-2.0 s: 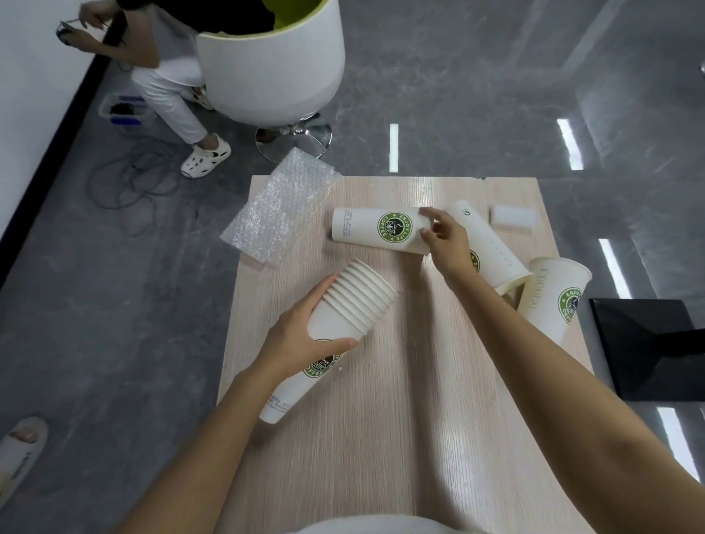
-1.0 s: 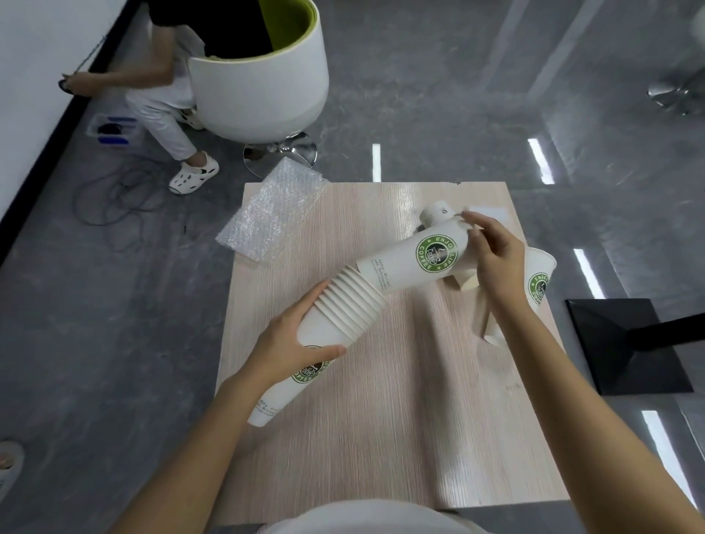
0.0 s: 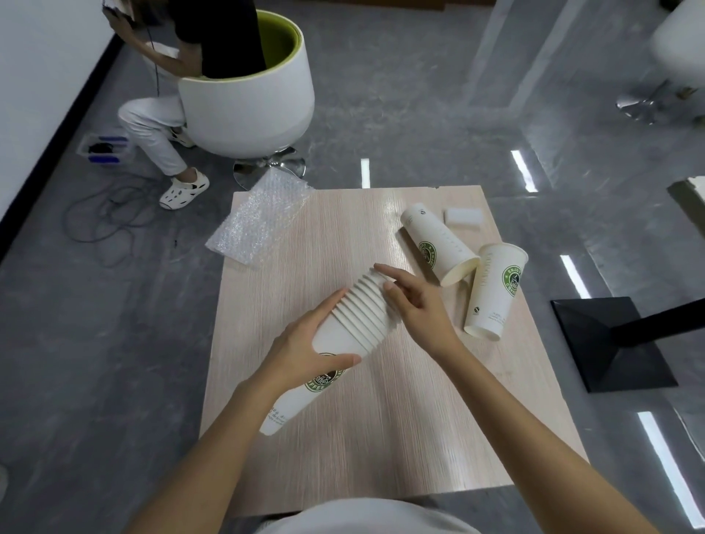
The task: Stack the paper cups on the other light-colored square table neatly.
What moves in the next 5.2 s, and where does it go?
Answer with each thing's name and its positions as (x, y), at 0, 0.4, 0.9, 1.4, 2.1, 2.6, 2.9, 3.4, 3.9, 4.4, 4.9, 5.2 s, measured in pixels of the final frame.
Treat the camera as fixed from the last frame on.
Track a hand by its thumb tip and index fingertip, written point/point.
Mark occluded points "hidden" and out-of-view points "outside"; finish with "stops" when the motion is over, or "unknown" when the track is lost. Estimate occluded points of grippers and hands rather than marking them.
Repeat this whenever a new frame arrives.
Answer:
stack of white paper cups: (327, 355) (337, 349) (345, 341) (355, 333) (341, 333) (317, 344) (303, 350) (294, 369) (314, 376) (324, 364) (358, 347) (369, 336)
white paper cup with green logo: (437, 243) (437, 243) (437, 243) (439, 238) (417, 238) (405, 236) (407, 256) (395, 286) (380, 315) (387, 307) (418, 286) hidden
left hand: (363, 360)/(346, 287) (373, 353)/(357, 279) (380, 342)/(363, 273) (390, 334)/(374, 269) (375, 332)/(356, 271) (350, 343)/(334, 275) (339, 354)/(322, 280) (333, 377)/(322, 294) (351, 385)/(341, 302) (360, 369)/(351, 289) (397, 350)/(382, 277) (402, 337)/(386, 271)
right hand: (383, 282)/(372, 267) (387, 281)/(378, 265) (434, 267)/(427, 254) (457, 264)/(465, 247) (435, 265)/(441, 243) (448, 251)/(448, 230) (465, 244)/(453, 224) (437, 255)/(424, 235) (387, 295)/(372, 286) (391, 301)/(379, 282) (421, 279)/(412, 268) (462, 264)/(450, 256)

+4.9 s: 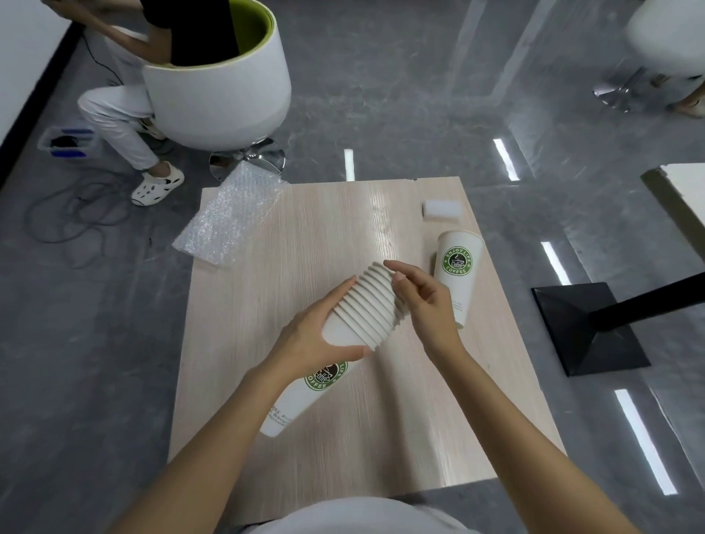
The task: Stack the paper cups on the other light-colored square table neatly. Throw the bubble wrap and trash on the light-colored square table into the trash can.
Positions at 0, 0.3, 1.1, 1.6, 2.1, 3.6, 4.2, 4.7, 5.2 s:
stack of white paper cups: (331, 350) (343, 337) (340, 319) (332, 321) (328, 330) (308, 322) (277, 236) (274, 204) (274, 206)
white paper cup with green logo: (456, 276) (456, 276) (456, 273) (453, 264) (429, 252) (348, 242) hidden hidden hidden
left hand: (371, 352)/(355, 275) (377, 337)/(360, 268) (377, 318)/(358, 258) (365, 324)/(351, 258) (361, 340)/(353, 266) (335, 326)/(310, 252) (296, 257)/(262, 203) (292, 229)/(260, 177) (288, 235)/(255, 187)
right hand: (395, 277)/(385, 265) (438, 260)/(425, 251) (463, 237)/(454, 233) (488, 229)/(476, 227) (467, 223)/(456, 214) (356, 277)/(378, 246) (272, 243)/(296, 190) (269, 217)/(287, 163) (272, 219)/(291, 171)

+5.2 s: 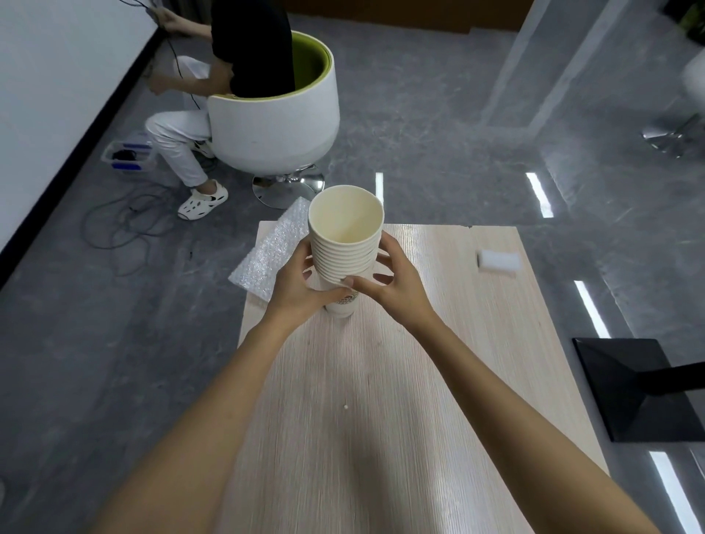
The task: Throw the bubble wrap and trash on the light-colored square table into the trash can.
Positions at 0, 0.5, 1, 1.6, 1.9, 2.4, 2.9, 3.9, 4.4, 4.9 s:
bubble wrap sheet: (274, 251) (274, 251) (274, 251) (290, 252) (292, 254) (270, 279) (262, 342) (392, 391) (399, 385) (373, 440)
small white foam block: (499, 261) (499, 261) (499, 261) (499, 261) (499, 261) (499, 261) (499, 261) (499, 261) (482, 265) (495, 394)
left hand: (354, 289)/(324, 237) (296, 301)/(296, 282) (262, 282)/(270, 273) (278, 249)/(266, 231) (279, 255)/(265, 241) (256, 278)/(246, 288) (248, 342)/(244, 345) (390, 391)/(376, 397) (399, 386)/(381, 392) (363, 449)/(360, 448)
right hand: (345, 276)/(366, 228) (345, 355)/(335, 339) (325, 375)/(312, 348) (322, 379)/(311, 349) (323, 377)/(312, 349) (323, 378)/(312, 350) (334, 377)/(331, 368) (493, 288)/(479, 279) (487, 274)/(478, 254) (432, 328)/(421, 304)

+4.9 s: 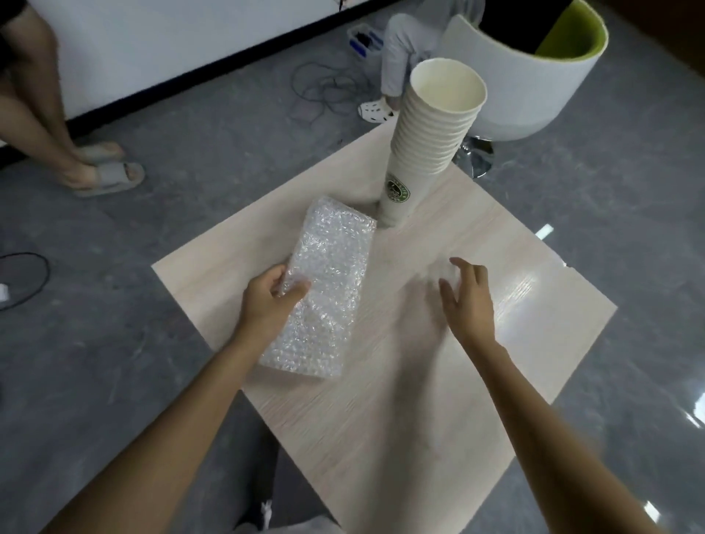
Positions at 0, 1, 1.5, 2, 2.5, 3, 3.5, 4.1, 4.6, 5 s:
bubble wrap sheet: (321, 287) outside outside hidden hidden outside outside outside outside outside
small white foam block: (435, 367) outside outside hidden hidden outside outside outside outside outside
left hand: (309, 281)/(308, 277) outside unknown
right hand: (442, 280)/(454, 258) outside unknown

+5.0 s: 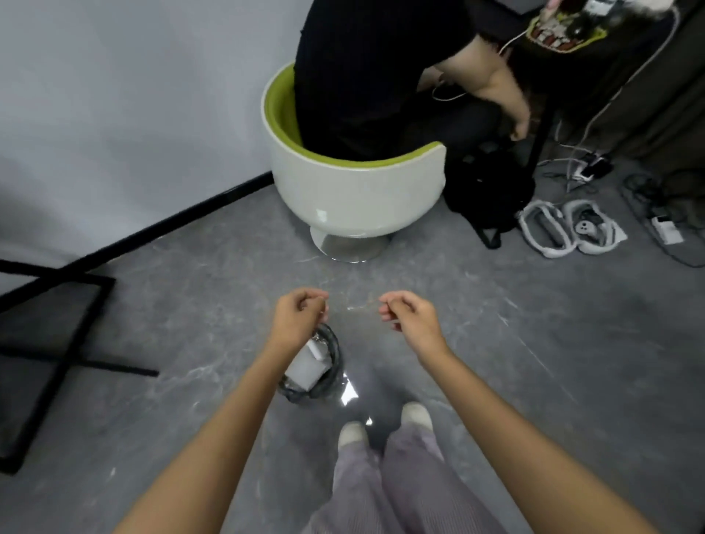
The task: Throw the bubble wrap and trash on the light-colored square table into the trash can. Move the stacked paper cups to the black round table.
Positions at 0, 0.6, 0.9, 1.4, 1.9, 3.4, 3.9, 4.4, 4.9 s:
left hand: (315, 303)/(326, 300) (699, 300)/outside outside outside outside outside unknown
right hand: (393, 303)/(382, 304) outside outside outside outside outside unknown

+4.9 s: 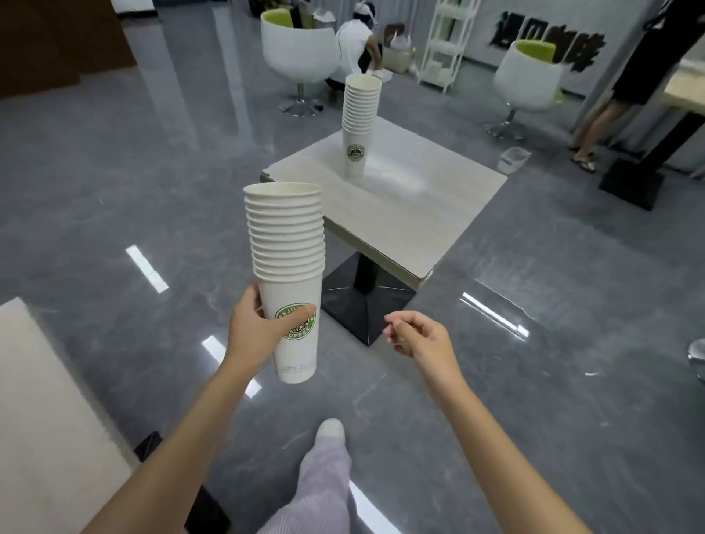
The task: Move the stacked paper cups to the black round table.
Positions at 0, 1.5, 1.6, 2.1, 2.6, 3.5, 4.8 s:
stack of white paper cups: (289, 282) (329, 163) (327, 162) (328, 153) (374, 136) (604, 181) outside
stack of white paper cups: (358, 127) (359, 125) (360, 122) (372, 123) (432, 117) (696, 210) outside
left hand: (314, 314)/(285, 290) (353, 155)/(333, 161) (351, 154)/(331, 161) (351, 146)/(331, 152) (392, 141)/(376, 139) (611, 201)/(597, 188) outside
right hand: (395, 323)/(385, 322) (355, 151)/(366, 134) (352, 147)/(362, 132) (362, 147)/(370, 132) (417, 135)/(426, 130) (663, 221)/(677, 225) outside

